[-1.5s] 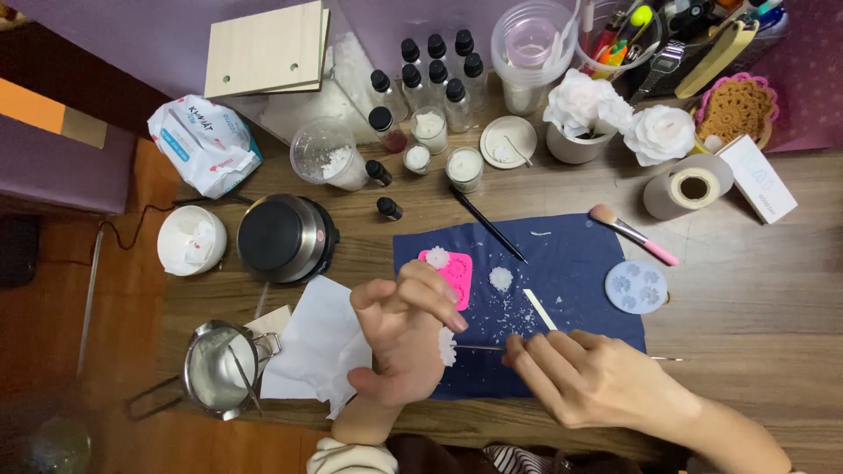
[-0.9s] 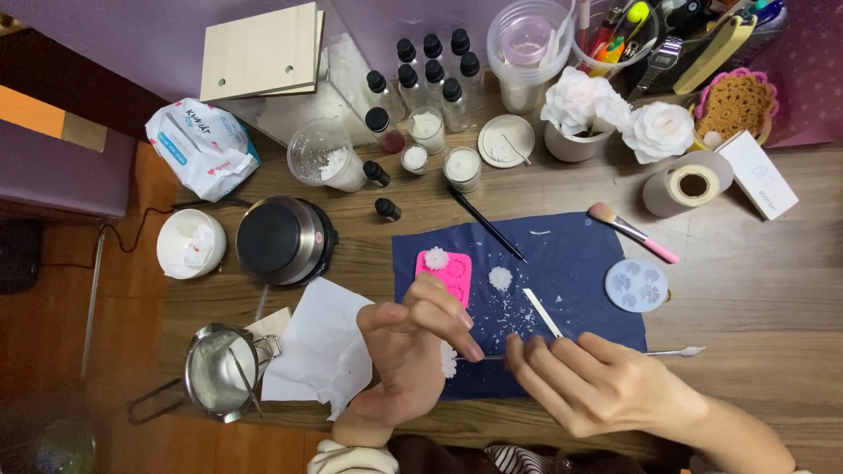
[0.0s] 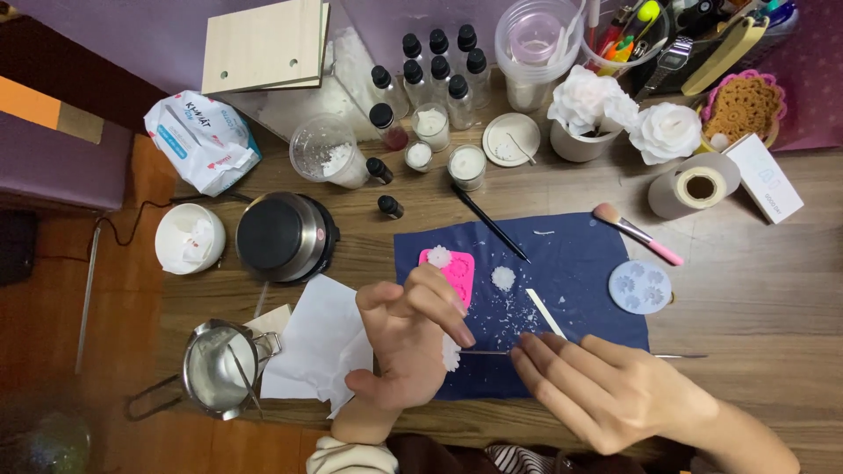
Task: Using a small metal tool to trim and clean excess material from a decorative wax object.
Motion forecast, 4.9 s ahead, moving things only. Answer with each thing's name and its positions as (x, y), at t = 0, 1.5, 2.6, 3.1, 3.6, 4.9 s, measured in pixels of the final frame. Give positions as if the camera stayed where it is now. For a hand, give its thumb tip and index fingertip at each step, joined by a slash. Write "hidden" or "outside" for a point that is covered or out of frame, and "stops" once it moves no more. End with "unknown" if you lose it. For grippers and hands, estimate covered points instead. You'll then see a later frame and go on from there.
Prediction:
white wax flower: (450, 352) (448, 346) (509, 266) (513, 269) (510, 271) hidden
thin metal carving tool: (503, 353) (499, 341) (560, 284) (564, 290) (567, 293) (584, 306)
left hand: (346, 385)/(408, 298) (347, 341)/(402, 268) (490, 273)/(514, 229) (500, 279)/(513, 247) (499, 284)/(507, 250) (544, 298)/(546, 292)
right hand: (531, 376)/(525, 355) (524, 337)/(525, 338) (578, 289)/(585, 282) (583, 297)/(591, 288) (588, 303)/(597, 291) (614, 303)/(619, 311)

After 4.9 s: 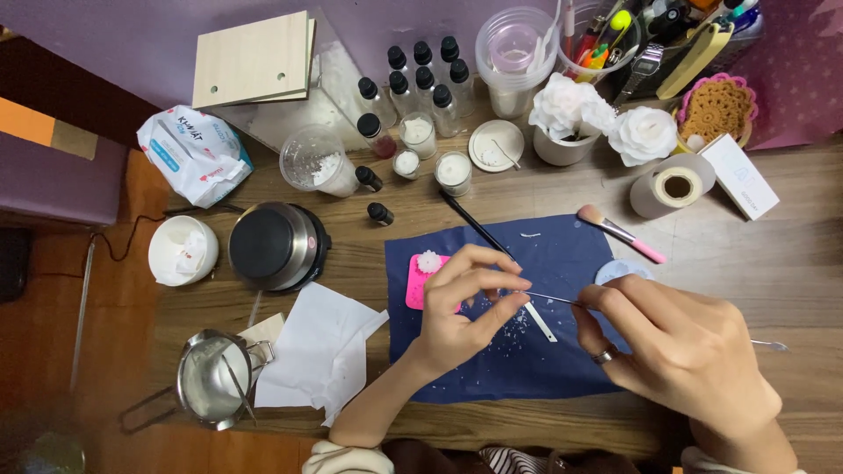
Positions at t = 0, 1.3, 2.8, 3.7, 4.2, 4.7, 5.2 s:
white wax flower: hidden (490, 299) (466, 282) (487, 290) (491, 283) (494, 286) (496, 289)
thin metal carving tool: (564, 300) (557, 318) (531, 296) stops
left hand: (525, 293)/(527, 288) (511, 307)/(512, 315) (477, 296)/(479, 257) (495, 304)/(487, 270) (496, 297)/(494, 278) stops
right hand: (592, 296)/(597, 304) (582, 318)/(592, 329) (547, 302)/(544, 302) (552, 305)/(537, 303) (547, 303)/(535, 300) (548, 301)/(536, 298) (556, 317)/(539, 301)

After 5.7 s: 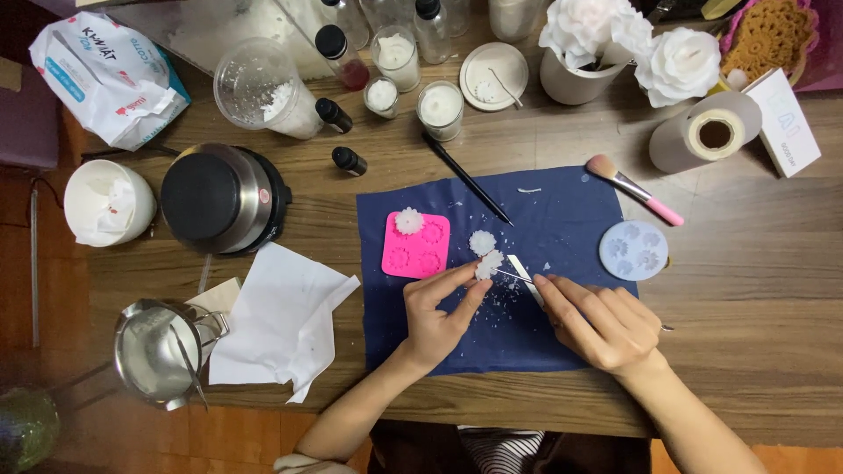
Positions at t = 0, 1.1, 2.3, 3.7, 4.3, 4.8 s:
left hand: (487, 282)/(486, 262) (493, 281)/(496, 258) (499, 283)/(503, 262) (487, 274)/(488, 255) stops
right hand: (561, 305)/(537, 281) (562, 305)/(539, 289) (541, 287)/(534, 287) (551, 289)/(537, 281) (532, 286)/(525, 279) (538, 289)/(532, 293)

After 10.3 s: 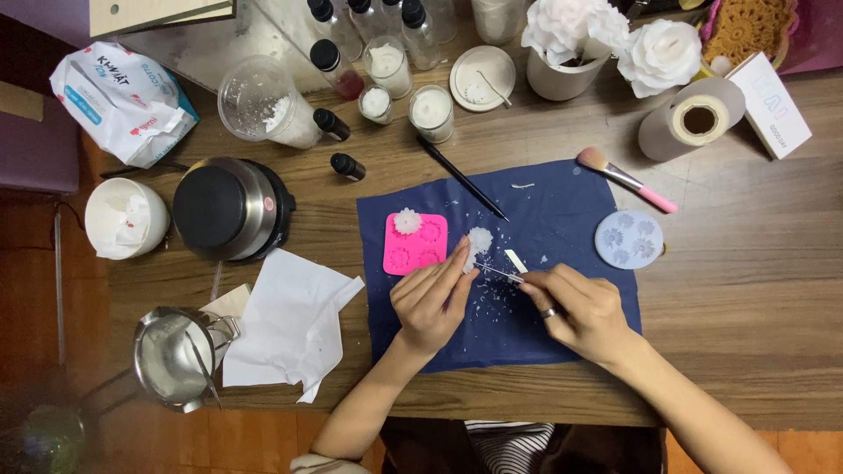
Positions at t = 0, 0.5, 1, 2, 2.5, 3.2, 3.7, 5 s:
white wax flower: (470, 258) (468, 256) (471, 262) (471, 287) (471, 286) (471, 293) (466, 292) (470, 284)
left hand: (472, 266)/(471, 247) (469, 263)/(468, 245) (471, 268)/(469, 251) (492, 302)/(475, 261) (492, 296)/(478, 259) (490, 305)/(483, 271) (485, 304)/(478, 272) (507, 294)/(508, 276)

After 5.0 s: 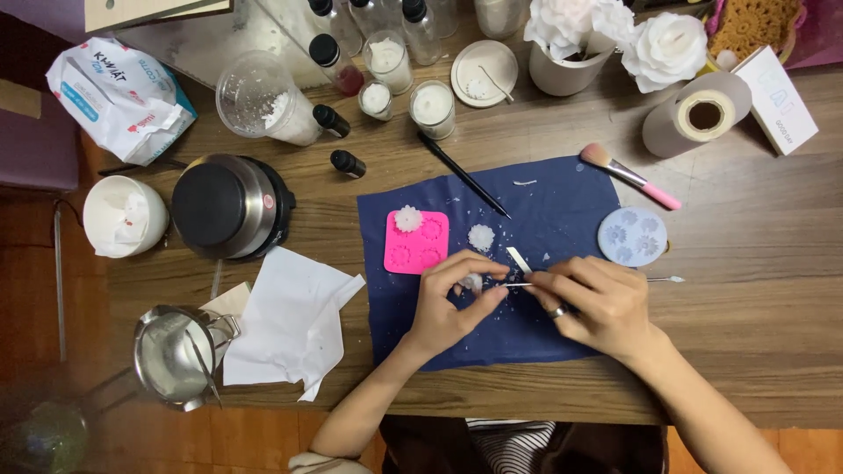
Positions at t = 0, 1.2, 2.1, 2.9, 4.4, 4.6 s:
white wax flower: (472, 282) (475, 261) (482, 256) (497, 255) (486, 286) (487, 286)
thin metal carving tool: (522, 284) (527, 269) (517, 266) (519, 264) (521, 288) (522, 289)
left hand: (509, 291)/(510, 273) (492, 279)/(488, 237) (492, 269)/(488, 229) (504, 273)/(485, 226) (506, 300)/(503, 264) (508, 303)/(503, 263)
right hand: (532, 281)/(531, 282) (542, 273)/(534, 262) (553, 284)/(523, 257) (545, 277)/(529, 268) (536, 284)/(521, 282) (527, 288)/(522, 287)

